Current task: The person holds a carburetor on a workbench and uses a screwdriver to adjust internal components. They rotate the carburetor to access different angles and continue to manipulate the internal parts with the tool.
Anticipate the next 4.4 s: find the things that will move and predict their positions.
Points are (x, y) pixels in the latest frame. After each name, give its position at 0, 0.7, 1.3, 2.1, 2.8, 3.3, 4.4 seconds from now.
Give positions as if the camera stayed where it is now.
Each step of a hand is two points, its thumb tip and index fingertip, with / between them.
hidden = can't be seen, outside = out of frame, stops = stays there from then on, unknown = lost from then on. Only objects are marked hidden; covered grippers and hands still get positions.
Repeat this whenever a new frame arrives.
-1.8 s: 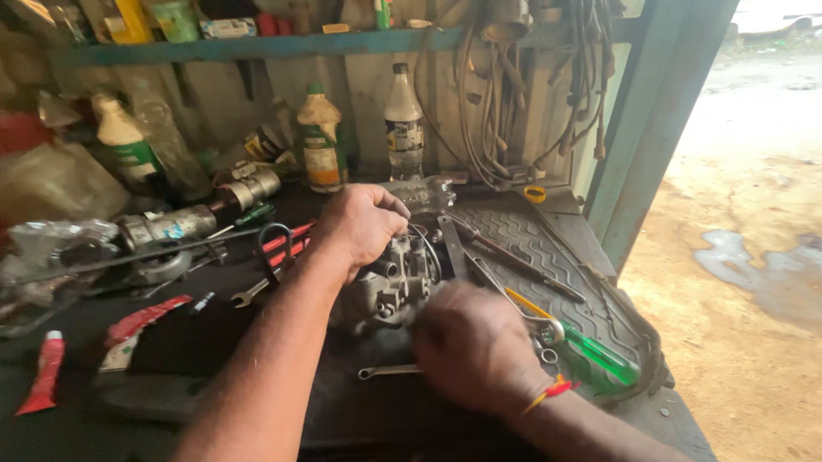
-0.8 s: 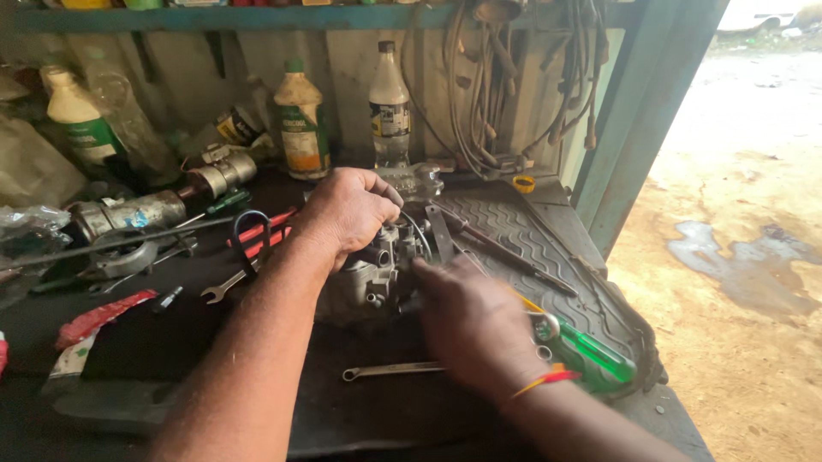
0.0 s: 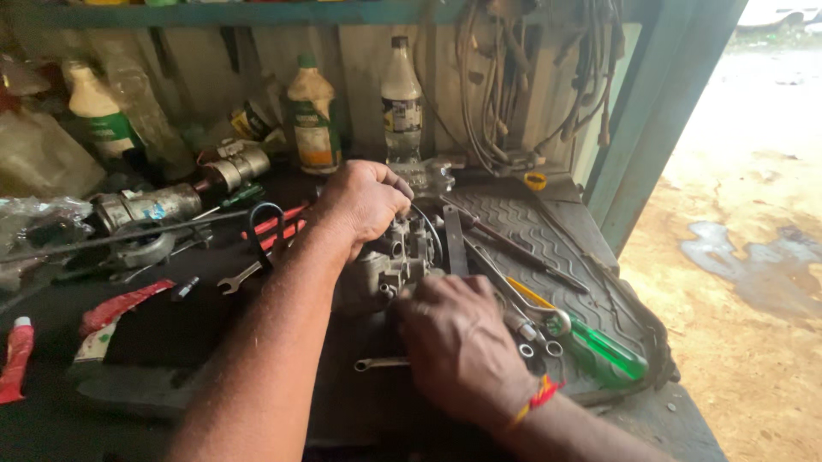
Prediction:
metal carburetor with black hose: (388, 267) (402, 253) (352, 238) (375, 239) (384, 242) (376, 246) (389, 244)
dirty dark green rag: (411, 308) (479, 274) (482, 275) (451, 226) (465, 249) (455, 233) (330, 339)
left hand: (407, 206)/(409, 199) (431, 308)/(394, 190) (338, 215)/(323, 213) (394, 151)/(409, 165) (401, 161)/(392, 188) (397, 162)/(393, 182) (394, 160)/(402, 175)
right hand: (405, 327)/(402, 317) (510, 217)/(507, 228) (519, 213)/(511, 212) (459, 229)/(452, 192) (460, 241)/(450, 206) (454, 244)/(447, 210) (358, 358)/(340, 337)

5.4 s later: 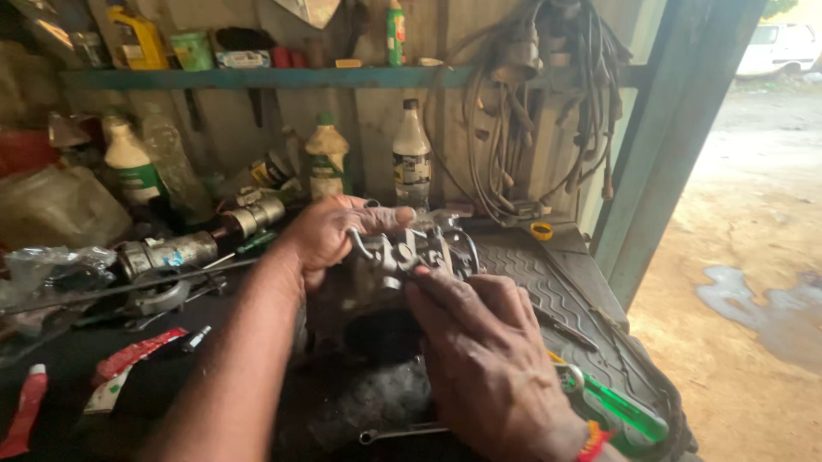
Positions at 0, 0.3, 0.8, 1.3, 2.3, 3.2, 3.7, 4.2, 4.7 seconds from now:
metal carburetor with black hose: (385, 298) (387, 292) (404, 286) (401, 288) (394, 302) (377, 294) (380, 306) (391, 307) (388, 305)
dirty dark green rag: (426, 302) (433, 319) (492, 360) (469, 348) (472, 348) (405, 301) (405, 278) (464, 349) (405, 306)
left hand: (398, 218)/(412, 225) (404, 218)/(410, 229) (396, 208)/(406, 223) (396, 214)/(406, 228) (415, 238)/(404, 249) (408, 240)/(411, 244) (420, 250)/(417, 251) (418, 249)/(412, 256) (415, 247)/(398, 259)
right hand: (434, 345)/(411, 289) (443, 343)/(410, 295) (500, 292)/(505, 270) (464, 326)/(469, 321) (482, 286)/(501, 267) (412, 344)/(397, 318) (416, 324)/(408, 295) (473, 276)/(487, 260) (415, 329)/(408, 303)

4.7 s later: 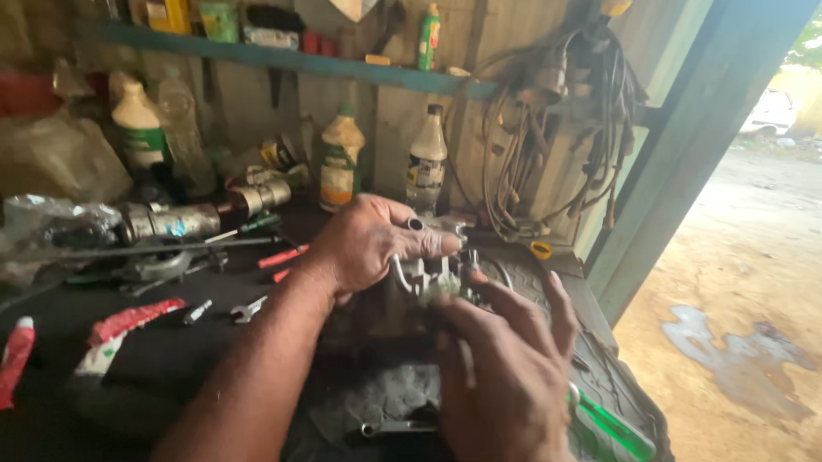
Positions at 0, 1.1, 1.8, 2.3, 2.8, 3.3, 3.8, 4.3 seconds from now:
metal carburetor with black hose: (411, 302) (419, 290) (404, 270) (405, 272) (404, 271) (422, 301) (386, 293) (368, 293)
dirty dark green rag: (443, 305) (515, 368) (452, 315) (474, 321) (472, 374) (503, 374) (485, 349) (449, 428)
left hand: (448, 248)/(425, 258) (425, 216)/(415, 223) (385, 205)/(379, 204) (369, 204)/(361, 193) (369, 165)/(374, 178) (462, 246)/(421, 227) (381, 203)/(388, 224) (363, 214)/(371, 219)
right hand: (449, 330)/(449, 303) (541, 297)/(549, 282) (463, 330)/(443, 297) (477, 311)/(472, 288) (474, 286)/(472, 276) (506, 289)/(497, 267) (518, 287)/(512, 269) outside/(306, 458)

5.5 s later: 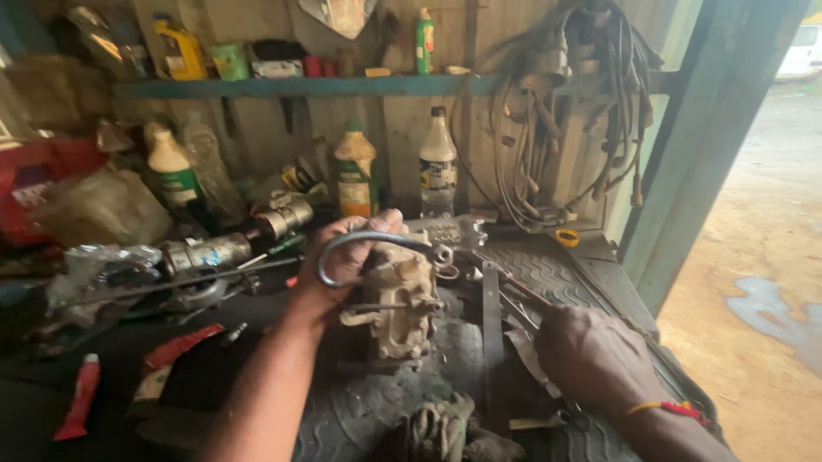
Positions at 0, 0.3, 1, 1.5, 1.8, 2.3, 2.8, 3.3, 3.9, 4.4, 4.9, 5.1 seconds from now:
metal carburetor with black hose: (401, 302) (398, 300) (399, 304) (385, 298) (385, 295) (396, 304) (395, 306) (396, 308) (395, 305) (394, 304) (399, 306) (393, 306)
green-handled screwdriver: (627, 397) (627, 397) (636, 425) (604, 314) (595, 295) (538, 368) (576, 364) (553, 381) (538, 381) (522, 388) (535, 363) (534, 374)
left hand: (385, 221)/(395, 231) (385, 219)/(390, 234) (384, 224)/(395, 224) (364, 220)/(381, 220) (364, 216)/(380, 221) (381, 226)/(394, 226) (382, 221)/(395, 223) (381, 226)/(393, 229) (380, 221)/(397, 222) (383, 221)/(397, 223) (384, 225)/(391, 232) (380, 232)/(389, 234)
right hand: (546, 334)/(548, 329) (590, 312)/(585, 308) (573, 351)/(582, 356) (576, 294)/(552, 271) (524, 308)/(513, 298) (478, 314)/(474, 295) (483, 314)/(484, 299) (477, 321)/(471, 306) (462, 323)/(461, 304) (455, 331)/(453, 315) (471, 315)/(469, 299) (466, 323)/(465, 309)

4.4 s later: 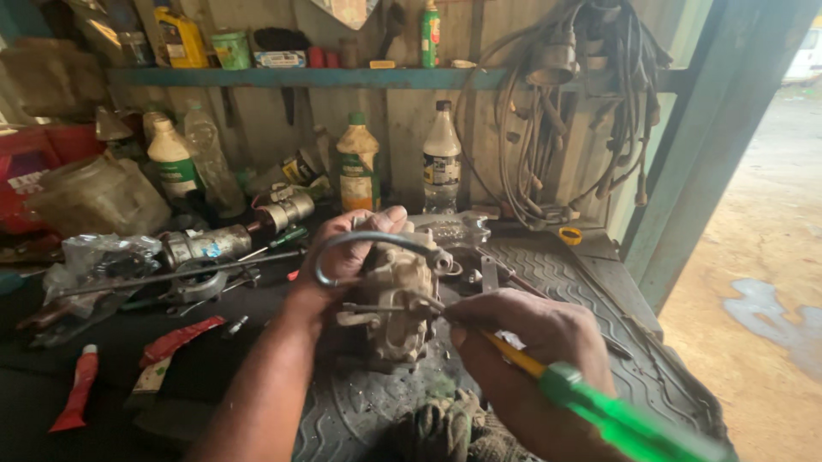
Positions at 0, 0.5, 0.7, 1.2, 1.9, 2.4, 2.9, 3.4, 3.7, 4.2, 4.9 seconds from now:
metal carburetor with black hose: (398, 303) (403, 305) (396, 305) (385, 302) (374, 299) (376, 293) (385, 290) (381, 293) (381, 297) (388, 297) (388, 295)
green-handled screwdriver: (565, 388) (597, 359) (584, 373) (562, 396) (563, 382) (560, 389) (598, 353) (576, 384) (558, 423) (549, 444) (552, 424)
left hand: (388, 219)/(401, 221) (389, 223)/(395, 230) (385, 230)/(393, 232) (369, 219)/(383, 223) (342, 223)/(365, 215) (349, 212)/(371, 210) (350, 225)/(369, 209) (345, 228)/(367, 209) (347, 227)/(367, 211) (361, 220)/(379, 212) (358, 224)/(379, 210)
right hand: (463, 330)/(460, 315) (479, 314)/(477, 298) (474, 323)/(473, 308) (462, 329)/(459, 320) (457, 333)/(454, 325) (452, 336)/(452, 329) (475, 331)/(469, 329) (462, 340)/(456, 332) (453, 358)/(450, 349) (450, 375)/(446, 357) (449, 371)/(447, 354)

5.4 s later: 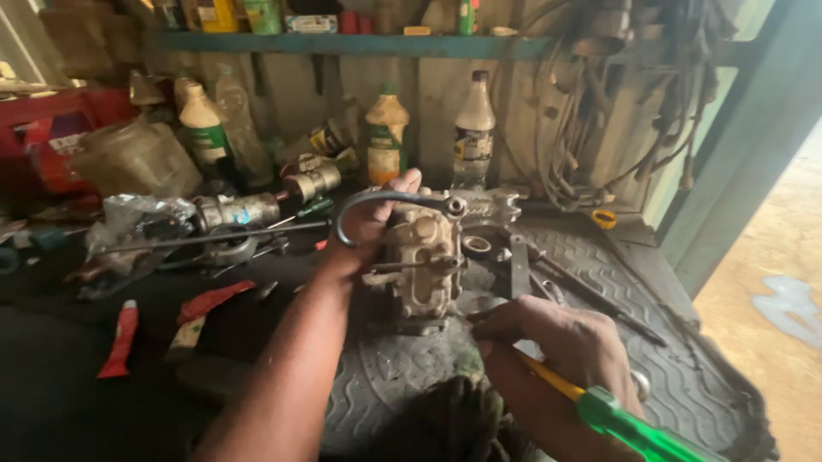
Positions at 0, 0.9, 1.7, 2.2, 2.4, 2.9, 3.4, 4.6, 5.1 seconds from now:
metal carburetor with black hose: (421, 267) (447, 260) (449, 260) (443, 256) (448, 261) (446, 256) stops
green-handled screwdriver: (601, 411) (599, 419) (594, 389) (595, 412) (596, 401) (586, 404) (587, 396) (549, 413) (561, 405)
left hand: (400, 192)/(417, 180) (424, 183)/(431, 192) (427, 186)/(425, 200) (421, 182)/(426, 202) (425, 184)/(429, 195) (424, 177)/(427, 203) (430, 182)/(419, 212) (423, 181)/(433, 192) (429, 184)/(431, 193)
right hand: (488, 348)/(487, 329) (504, 321)/(501, 315) (501, 312)/(498, 298) (502, 317)/(500, 304) (502, 313)/(500, 299) (497, 314)/(497, 302) (488, 308)/(489, 296) (468, 331)/(465, 322) (473, 319)/(465, 309)

